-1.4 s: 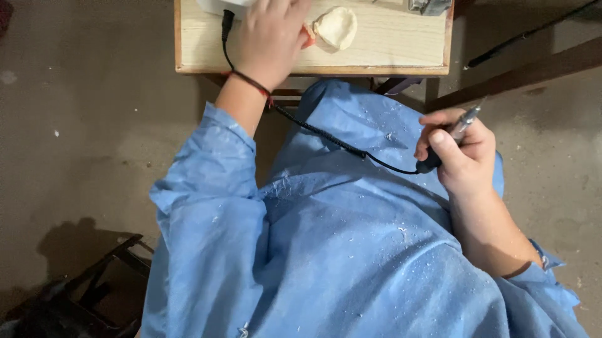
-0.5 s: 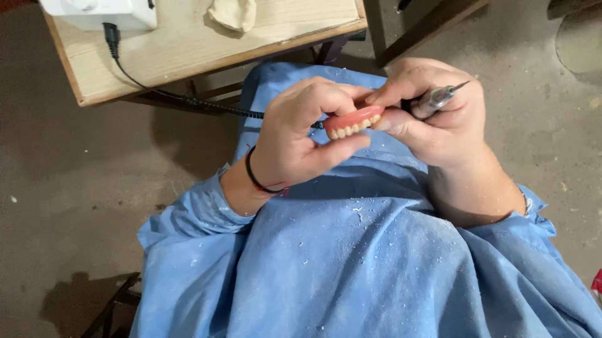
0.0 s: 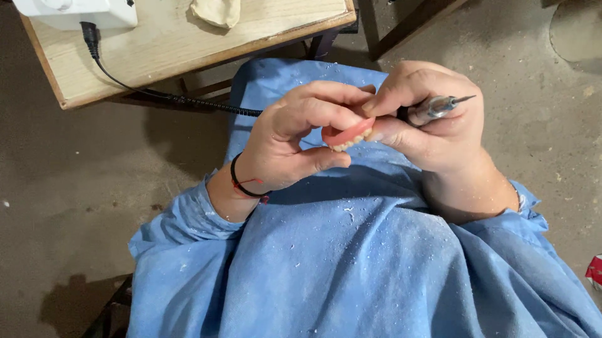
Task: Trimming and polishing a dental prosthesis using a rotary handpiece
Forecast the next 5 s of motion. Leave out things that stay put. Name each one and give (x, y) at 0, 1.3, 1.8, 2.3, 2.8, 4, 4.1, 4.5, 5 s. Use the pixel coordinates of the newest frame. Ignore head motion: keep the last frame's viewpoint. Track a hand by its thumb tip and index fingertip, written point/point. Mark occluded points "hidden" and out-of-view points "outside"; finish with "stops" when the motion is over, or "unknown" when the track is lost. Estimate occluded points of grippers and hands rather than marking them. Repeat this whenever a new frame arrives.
pink denture with white teeth: (349, 134) (337, 127) (331, 128) (327, 125) stops
corded black and silver rotary handpiece: (428, 111) (385, 122) (374, 120) (367, 117) stops
left hand: (348, 161)/(360, 126) (350, 159)/(336, 102) (345, 156)/(337, 107) (343, 145)/(332, 104) (344, 145)/(335, 104) stops
right hand: (367, 133)/(374, 114) (353, 145)/(384, 126) (348, 141)/(386, 129) (343, 134)/(385, 128) stops

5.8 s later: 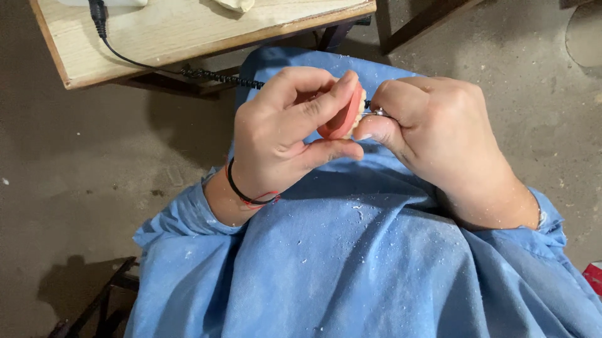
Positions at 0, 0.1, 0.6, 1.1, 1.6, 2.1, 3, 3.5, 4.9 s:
pink denture with white teeth: (345, 114) (344, 113) (343, 114) (345, 112) (344, 112) (344, 113) (346, 112) (346, 111) (327, 105)
corded black and silver rotary handpiece: (382, 113) (381, 112) (379, 112) (380, 111) (380, 110) (380, 112) (384, 110) (384, 109) (404, 121)
left hand: (361, 147)/(349, 83) (361, 147)/(349, 84) (363, 141)/(347, 83) (360, 144)/(351, 83) (362, 141)/(349, 82) (361, 141)/(350, 83) (364, 142)/(352, 83) (363, 140)/(352, 81) (335, 107)/(343, 95)
right hand: (360, 133)/(396, 121) (359, 132)/(394, 121) (357, 125)/(400, 125) (355, 123)/(398, 121) (355, 125)/(403, 121) (356, 126)/(401, 123) (357, 125)/(406, 121) (356, 125)/(407, 120) (354, 122)/(360, 110)

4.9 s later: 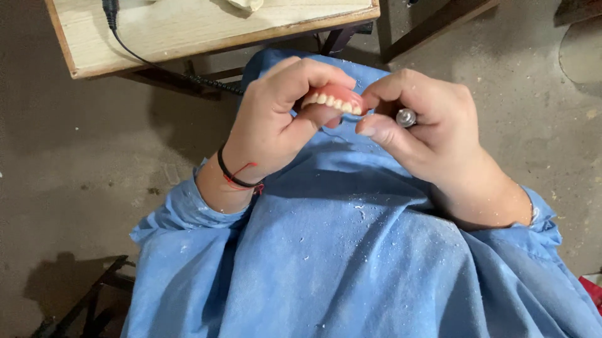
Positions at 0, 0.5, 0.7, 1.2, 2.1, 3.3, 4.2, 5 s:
corded black and silver rotary handpiece: (406, 118) (392, 112) (390, 116) (388, 118) (382, 121) (380, 117) (380, 118) (414, 98)
left hand: (341, 102)/(349, 90) (325, 106)/(344, 75) (333, 112)/(352, 80) (336, 113)/(355, 86) (333, 106)/(348, 79) (329, 102)/(346, 75) (331, 105)/(347, 77) (347, 111)/(331, 88)
right hand: (358, 117)/(364, 107) (362, 137)/(386, 112) (353, 141)/(416, 111) (348, 146)/(428, 118) (354, 132)/(412, 121) (357, 129)/(403, 119) (355, 128)/(405, 120) (352, 105)/(360, 84)

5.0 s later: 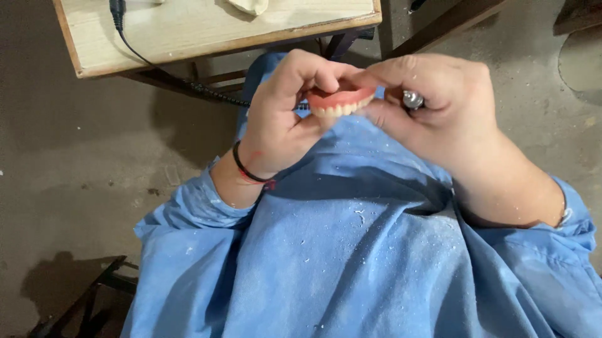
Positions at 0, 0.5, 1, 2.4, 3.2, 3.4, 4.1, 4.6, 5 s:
pink denture with white teeth: (340, 100) (341, 105) (343, 112) (343, 114) (343, 111) (342, 111) (343, 106) stops
corded black and silver rotary handpiece: (412, 100) (403, 104) (392, 113) (390, 116) (390, 112) (388, 113) stops
left hand: (347, 111)/(331, 88) (354, 145)/(347, 70) (357, 143)/(351, 85) (356, 145)/(351, 86) (355, 145)/(351, 83) (356, 145)/(353, 84) (354, 146)/(351, 73) stops
right hand: (352, 105)/(359, 85) (372, 124)/(401, 95) (361, 132)/(411, 110) (362, 129)/(416, 117) (361, 130)/(407, 114) (362, 131)/(411, 116) (363, 124)/(405, 115) stops

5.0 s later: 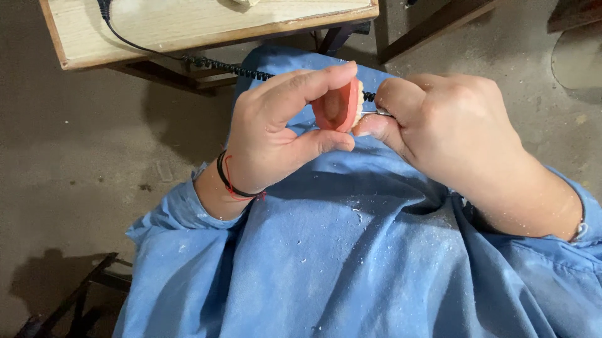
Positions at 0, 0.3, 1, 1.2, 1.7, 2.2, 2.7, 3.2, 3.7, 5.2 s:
left hand: (357, 142)/(350, 73) (355, 144)/(353, 73) (355, 147)/(354, 72) (359, 144)/(356, 73) (359, 143)/(355, 74) (357, 148)/(352, 77) (356, 154)/(354, 79) (359, 146)/(357, 77) (358, 146)/(355, 76) (333, 103)/(354, 95)
right hand: (362, 123)/(407, 116) (362, 124)/(407, 116) (364, 126)/(403, 114) (365, 123)/(409, 117) (361, 124)/(408, 117) (365, 130)/(407, 118) (366, 135)/(402, 121) (362, 126)/(412, 115) (361, 123)/(418, 116) (342, 141)/(421, 107)

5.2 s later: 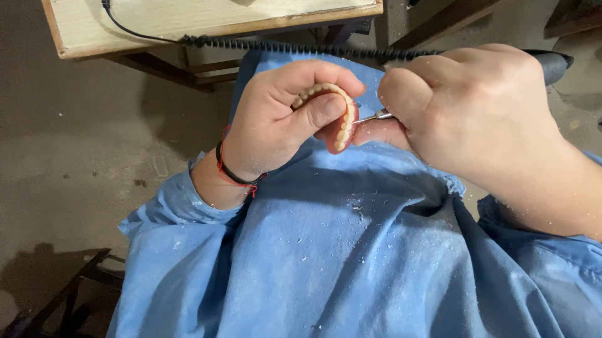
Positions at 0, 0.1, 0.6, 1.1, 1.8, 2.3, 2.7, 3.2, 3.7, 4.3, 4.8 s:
pink denture with white teeth: (337, 107) (337, 107) (335, 106) (335, 101) (337, 98) (337, 97) (336, 95) (334, 91) (357, 104) (343, 103) (343, 103)
corded black and silver rotary handpiece: (388, 114) (386, 113) (380, 117) (379, 115) (379, 113) (378, 113) (377, 110) (404, 106) (420, 100) (394, 106) (393, 104)
left hand: (340, 99)/(361, 92) (340, 101)/(360, 94) (338, 100)/(357, 93) (335, 96)/(352, 80) (334, 97)/(350, 76) (332, 97)/(348, 74) (331, 97)/(346, 74) (330, 100)/(334, 66) (360, 147)/(371, 57) (369, 140)/(363, 56) (370, 139)/(364, 58)
right hand: (345, 139)/(426, 107) (343, 141)/(425, 109) (343, 141)/(418, 113) (356, 123)/(407, 115) (357, 124)/(402, 116) (359, 122)/(397, 116) (357, 122)/(395, 115) (348, 133)/(360, 85) (375, 93)/(372, 51) (362, 125)/(426, 109) (361, 123)/(421, 107)

